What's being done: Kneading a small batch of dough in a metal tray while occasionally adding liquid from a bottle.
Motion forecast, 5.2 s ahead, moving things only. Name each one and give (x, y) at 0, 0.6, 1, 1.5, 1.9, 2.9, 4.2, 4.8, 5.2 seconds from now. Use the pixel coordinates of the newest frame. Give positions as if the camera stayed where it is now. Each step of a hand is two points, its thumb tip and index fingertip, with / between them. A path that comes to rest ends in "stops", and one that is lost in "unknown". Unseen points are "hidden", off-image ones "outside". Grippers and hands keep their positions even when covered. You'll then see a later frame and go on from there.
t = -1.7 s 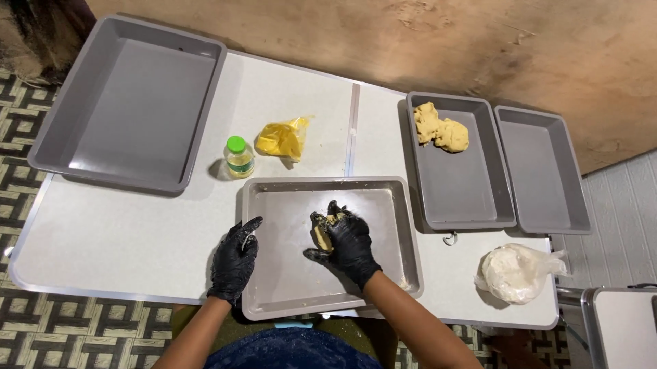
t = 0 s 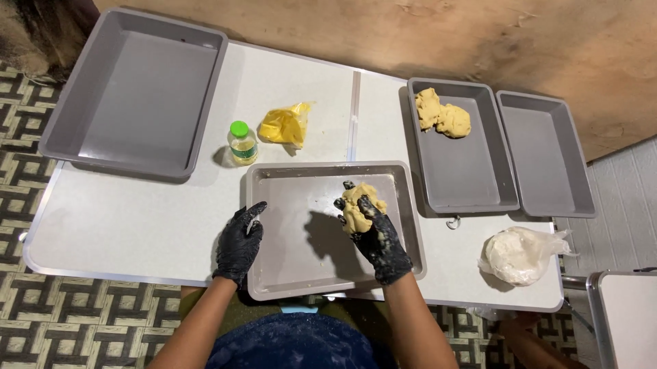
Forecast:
small lump of yellow dough: (360, 207) (347, 216) stops
small clear bottle with green label: (242, 146) (237, 147) (267, 149) (333, 216) (333, 219) (326, 203) (330, 200) (331, 199) (338, 207)
green bottle cap: (239, 129) (234, 130) (272, 135) (359, 211) (386, 224) (386, 235) (385, 235) (385, 234) (384, 213)
left hand: (257, 225)/(264, 204) (257, 158)/(214, 130) (284, 161)/(265, 128) (335, 233)/(330, 200) (332, 240)/(333, 210) (317, 214)/(318, 189) (312, 208)/(322, 184) (317, 211)/(326, 183) (339, 225)/(339, 186)
right hand: (367, 201)/(356, 196) (390, 221)/(389, 211) (385, 217)/(386, 207) (347, 217)/(356, 201) (372, 226)/(379, 209) (380, 241)/(385, 224) (378, 242)/(381, 224) (377, 241)/(385, 221) (372, 222)/(381, 200)

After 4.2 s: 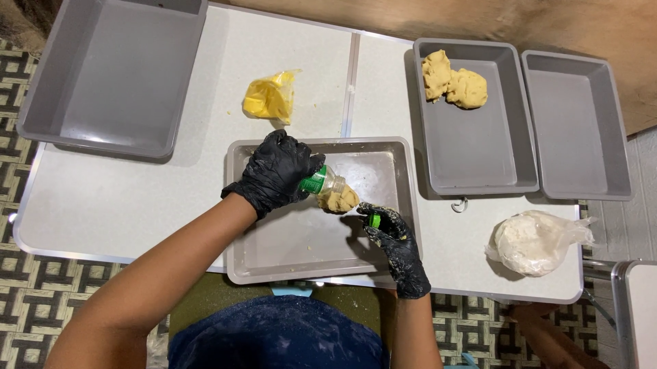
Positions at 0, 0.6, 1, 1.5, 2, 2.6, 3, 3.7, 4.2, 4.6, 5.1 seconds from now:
small lump of yellow dough: (340, 199) (340, 199) (340, 199) (340, 199) (340, 199) (335, 196) (329, 206) (323, 200) (301, 193) (334, 189) (319, 204)
small clear bottle with green label: (318, 179) (318, 179) (322, 188) (310, 186) (213, 113) (211, 119) stops
green bottle cap: (375, 220) (374, 219) (367, 197) (336, 180) (208, 96) (201, 100) stops
left hand: (300, 188)/(309, 162) (304, 192)/(312, 161) (323, 209)/(325, 165) (312, 208)/(314, 167) (233, 123)/(209, 100) (248, 202)/(220, 164) (243, 200)/(225, 168) stops
right hand: (368, 227)/(372, 207) (367, 226)/(377, 204) (356, 206)/(367, 182) (366, 197)/(364, 174) (377, 217)/(364, 211) (331, 184)/(338, 172) (320, 203)/(323, 186) (316, 212)/(336, 189) (297, 203)/(309, 197) (347, 178)/(342, 165) (344, 178)/(331, 179)

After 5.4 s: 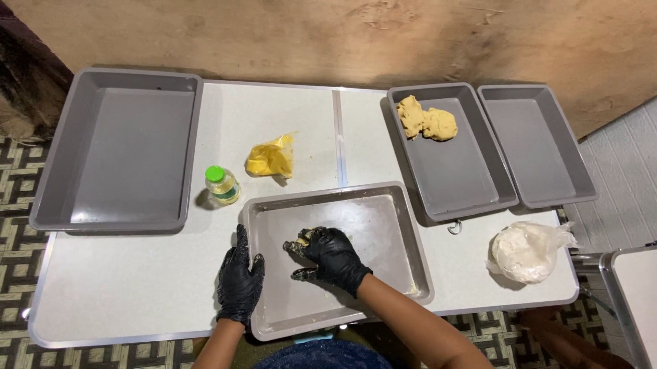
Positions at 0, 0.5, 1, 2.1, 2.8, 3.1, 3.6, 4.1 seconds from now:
small lump of yellow dough: (307, 241) (332, 247) (334, 253) (342, 216) (325, 243) (318, 241) (330, 228) (327, 234)
left hand: (258, 257)/(240, 226) (259, 255)/(248, 242) (262, 254)/(252, 245) (256, 254)/(249, 249) (255, 255)/(249, 251) (254, 250)/(248, 246) (255, 253)/(245, 247) (252, 257)/(239, 236)
right hand: (297, 272)/(290, 243) (333, 215)/(329, 214) (343, 246)/(343, 231) (330, 231)/(340, 205) (323, 236)/(327, 225) (307, 246)/(315, 234) (316, 220)/(321, 211) (314, 273)/(323, 237)

